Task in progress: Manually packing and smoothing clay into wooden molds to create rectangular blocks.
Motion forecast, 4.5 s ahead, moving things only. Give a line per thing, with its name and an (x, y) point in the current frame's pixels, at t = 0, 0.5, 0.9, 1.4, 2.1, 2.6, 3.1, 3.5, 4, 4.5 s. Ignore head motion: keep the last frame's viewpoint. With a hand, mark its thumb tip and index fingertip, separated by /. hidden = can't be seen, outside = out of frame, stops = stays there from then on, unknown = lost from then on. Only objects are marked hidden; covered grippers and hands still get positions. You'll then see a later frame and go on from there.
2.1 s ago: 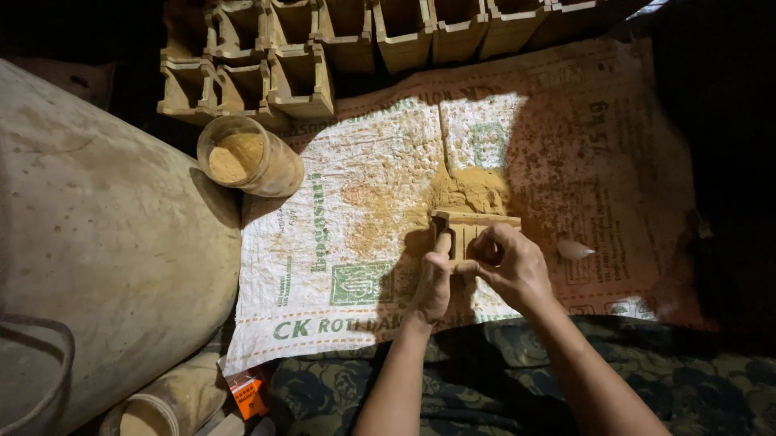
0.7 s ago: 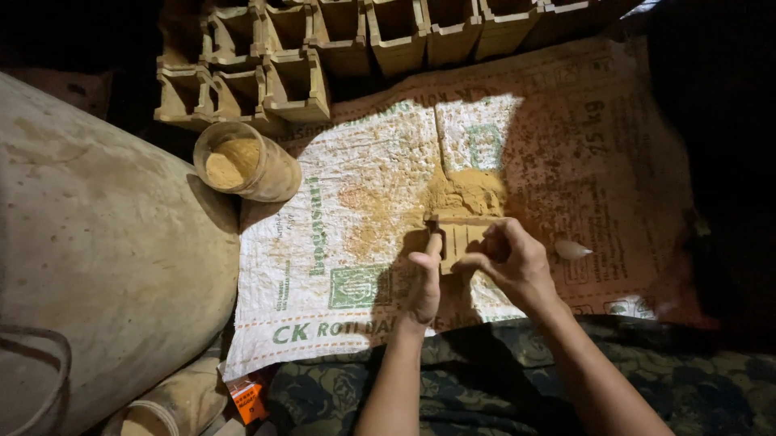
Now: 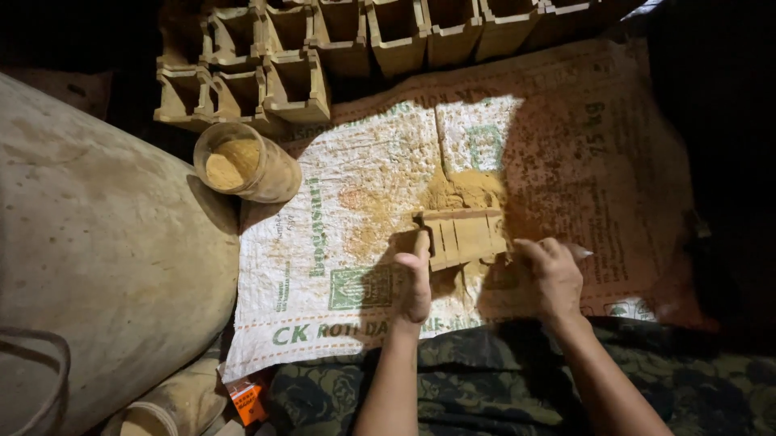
left hand: (404, 249)/(425, 228) (424, 251)/(435, 229) (421, 253)/(443, 231) (426, 251)/(448, 231) (415, 254)/(440, 231) (403, 247)/(425, 227) (421, 261)/(436, 233) (421, 259)/(444, 233) (415, 255)/(437, 235) (393, 263)/(409, 234)
right hand: (517, 251)/(518, 246) (509, 253)/(512, 250) (461, 267)/(468, 264) (459, 260)/(473, 250) (478, 247)/(485, 243) (511, 268)/(513, 256) (465, 268)/(472, 267) (472, 253)/(484, 254) (482, 250)/(491, 249) (516, 265)/(517, 249)

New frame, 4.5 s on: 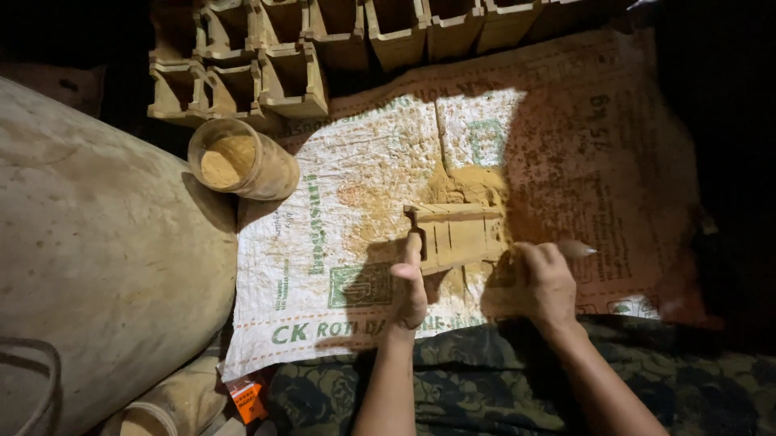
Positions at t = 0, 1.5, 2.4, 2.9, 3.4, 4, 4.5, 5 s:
left hand: (393, 261)/(409, 230) (405, 257)/(418, 228) (389, 259)/(402, 232) (396, 263)/(406, 239) (392, 269)/(401, 245) (393, 261)/(403, 235) (396, 255)/(411, 231) (406, 256)/(423, 231)
right hand: (518, 261)/(519, 244) (502, 252)/(517, 231) (506, 262)/(506, 255) (518, 254)/(516, 255) (487, 264)/(479, 262) (500, 276)/(494, 270) (510, 259)/(511, 261) (479, 271)/(463, 265)

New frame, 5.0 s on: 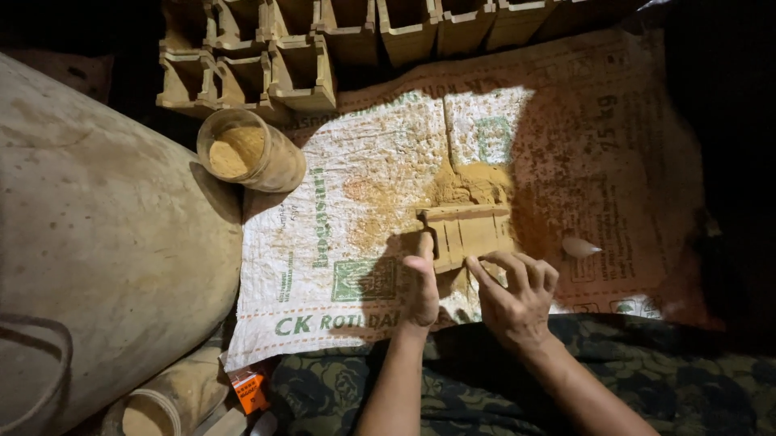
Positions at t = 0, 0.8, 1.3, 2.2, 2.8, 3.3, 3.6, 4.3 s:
small white glue bottle: (580, 248) (580, 248) (580, 248) (580, 248) (580, 248) (580, 248) (585, 252) (493, 288)
left hand: (411, 254)/(428, 230) (419, 253)/(430, 232) (426, 259)/(430, 233) (428, 254)/(442, 233) (425, 252)/(445, 236) (405, 260)/(423, 235) (401, 263)/(420, 241) (400, 265)/(431, 234)
right hand: (485, 270)/(469, 264) (490, 281)/(468, 272) (488, 283)/(466, 277) (480, 268)/(486, 269) (493, 251)/(504, 241) (564, 273)/(585, 272) (565, 257)/(584, 267) (491, 295)/(501, 277)

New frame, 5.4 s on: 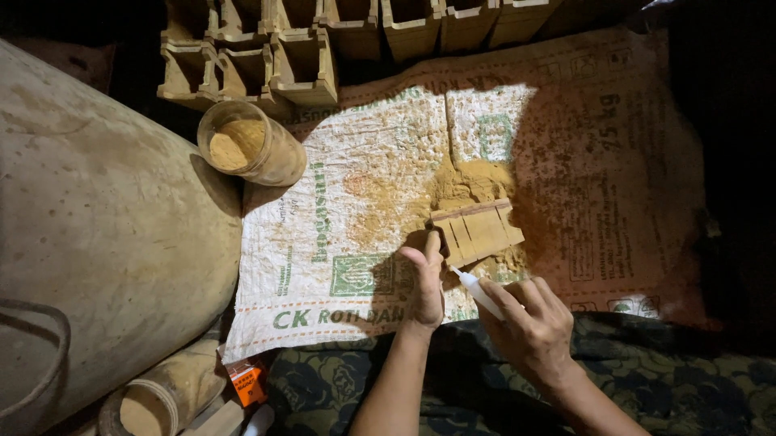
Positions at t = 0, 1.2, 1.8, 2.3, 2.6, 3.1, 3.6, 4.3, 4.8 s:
small white glue bottle: (480, 293) (479, 294) (480, 294) (484, 292) (487, 291) (496, 288) (504, 286) (517, 281) (526, 280)
right hand: (478, 296)/(484, 280) (477, 293)/(480, 281) (476, 296)/(482, 282) (480, 295)/(487, 282) (486, 293)/(491, 282) (493, 290)/(500, 278) (500, 284)/(507, 277) (515, 279)/(519, 275) (523, 275)/(526, 273)

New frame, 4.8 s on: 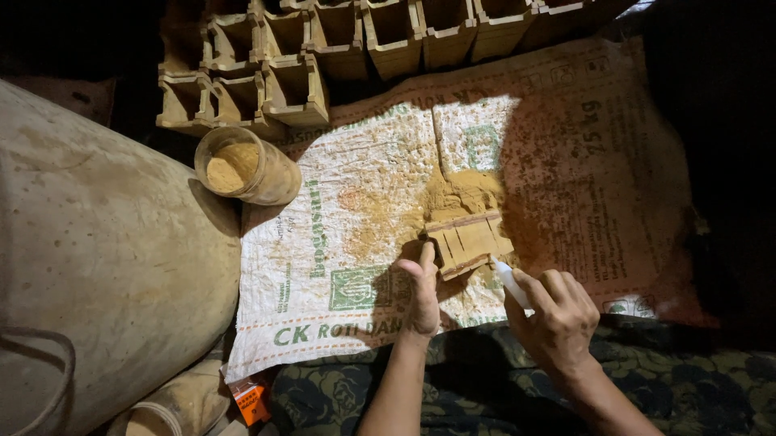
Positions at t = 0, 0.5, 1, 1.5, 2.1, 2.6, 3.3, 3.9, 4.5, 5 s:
small slotted wooden box: (467, 243) (467, 244) (467, 243) (467, 243) (417, 224) (398, 242) (467, 251) (468, 271) (468, 280) (471, 284)
small white glue bottle: (513, 283) (523, 277) (533, 274) (522, 279) (592, 251) (589, 242) (594, 245) (600, 248) stops
left hand: (401, 271)/(429, 239) (401, 270)/(429, 240) (403, 271)/(429, 240) (402, 272)/(427, 243) (419, 280)/(413, 238) (387, 237)/(377, 234) (450, 291)/(428, 263) (466, 307)/(439, 247) (485, 316)/(436, 234) (483, 321)/(441, 237)
right hand: (512, 279)/(515, 277) (525, 273)/(526, 271) (528, 265)/(535, 268) (525, 275)/(528, 272) (589, 261)/(601, 262) (579, 256)/(600, 249) (617, 262)/(619, 241) (484, 309)/(495, 235) (508, 249)/(490, 236) (511, 257)/(505, 255)

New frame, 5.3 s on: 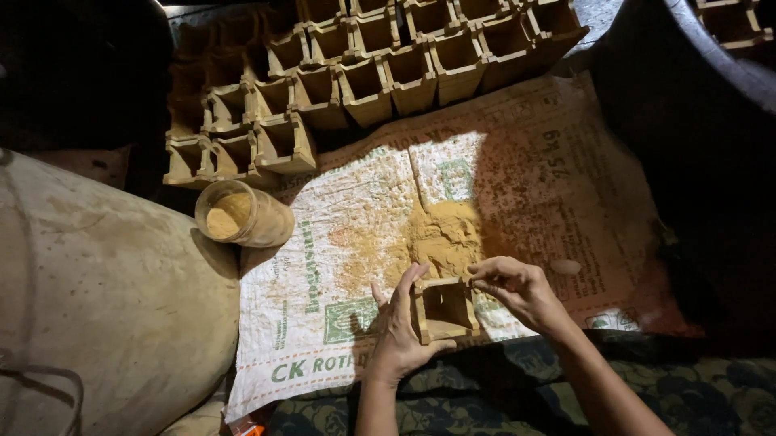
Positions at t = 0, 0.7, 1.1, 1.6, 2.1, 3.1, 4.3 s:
right hand: (477, 287)/(471, 276) (475, 287)/(473, 278) (472, 286)/(472, 277) (466, 287)/(471, 280) (474, 284)/(470, 272) (477, 289)/(469, 282) (485, 272)/(487, 262)

